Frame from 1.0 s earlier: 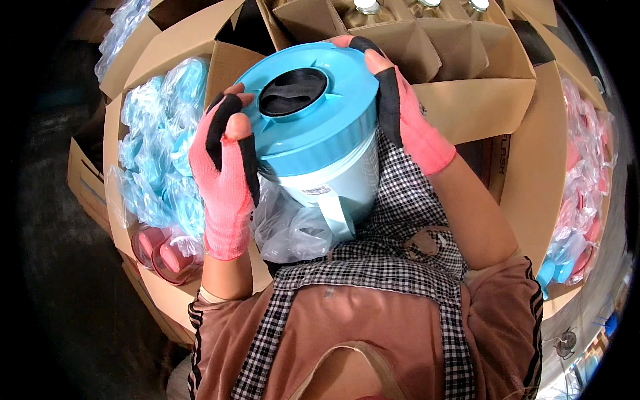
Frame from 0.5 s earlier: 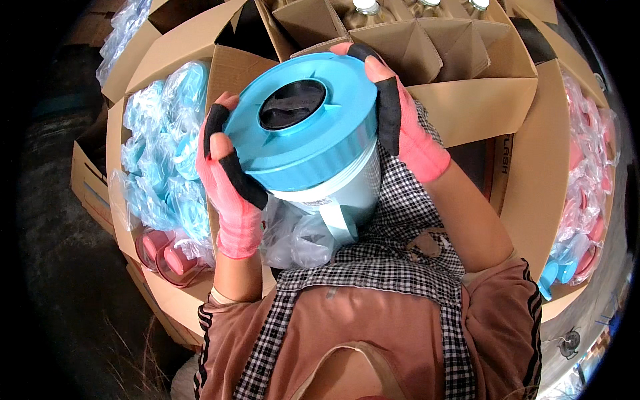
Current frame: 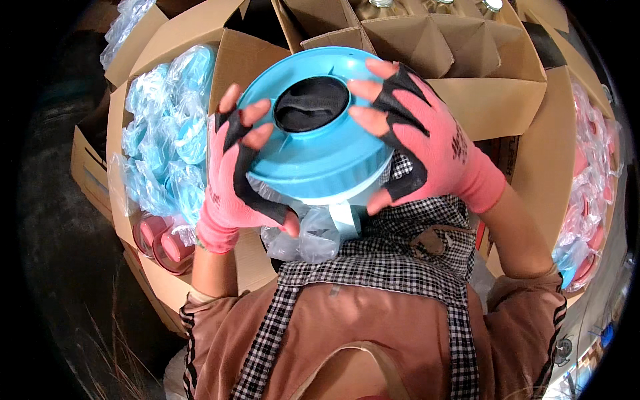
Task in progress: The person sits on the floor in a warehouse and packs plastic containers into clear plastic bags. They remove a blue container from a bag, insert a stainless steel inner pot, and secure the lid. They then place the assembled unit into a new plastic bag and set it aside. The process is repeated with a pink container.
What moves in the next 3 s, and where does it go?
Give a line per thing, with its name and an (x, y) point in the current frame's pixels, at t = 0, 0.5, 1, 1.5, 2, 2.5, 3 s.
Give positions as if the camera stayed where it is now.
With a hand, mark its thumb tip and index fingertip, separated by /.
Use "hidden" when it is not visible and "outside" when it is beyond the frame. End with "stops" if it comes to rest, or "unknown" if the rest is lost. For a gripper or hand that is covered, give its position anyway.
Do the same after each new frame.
round blue lid with black center: (316, 120) (311, 112) (322, 97) (315, 99) (349, 103) (347, 103) (329, 121)
pale blue plastic container with handle: (335, 207) (332, 199) (323, 184) (320, 174) (320, 171) (315, 178) (334, 202)
left hand: (303, 211)/(276, 120) (274, 177)/(241, 115) (294, 168)/(276, 108) (244, 85)/(263, 99) (273, 81)/(266, 126) (280, 93)/(295, 93) (290, 193)/(271, 103)
right hand: (371, 191)/(358, 106) (368, 179)/(358, 120) (338, 174)/(327, 122) (279, 48)/(286, 24) (290, 80)/(297, 76) (273, 49)/(297, 53) (383, 185)/(371, 128)

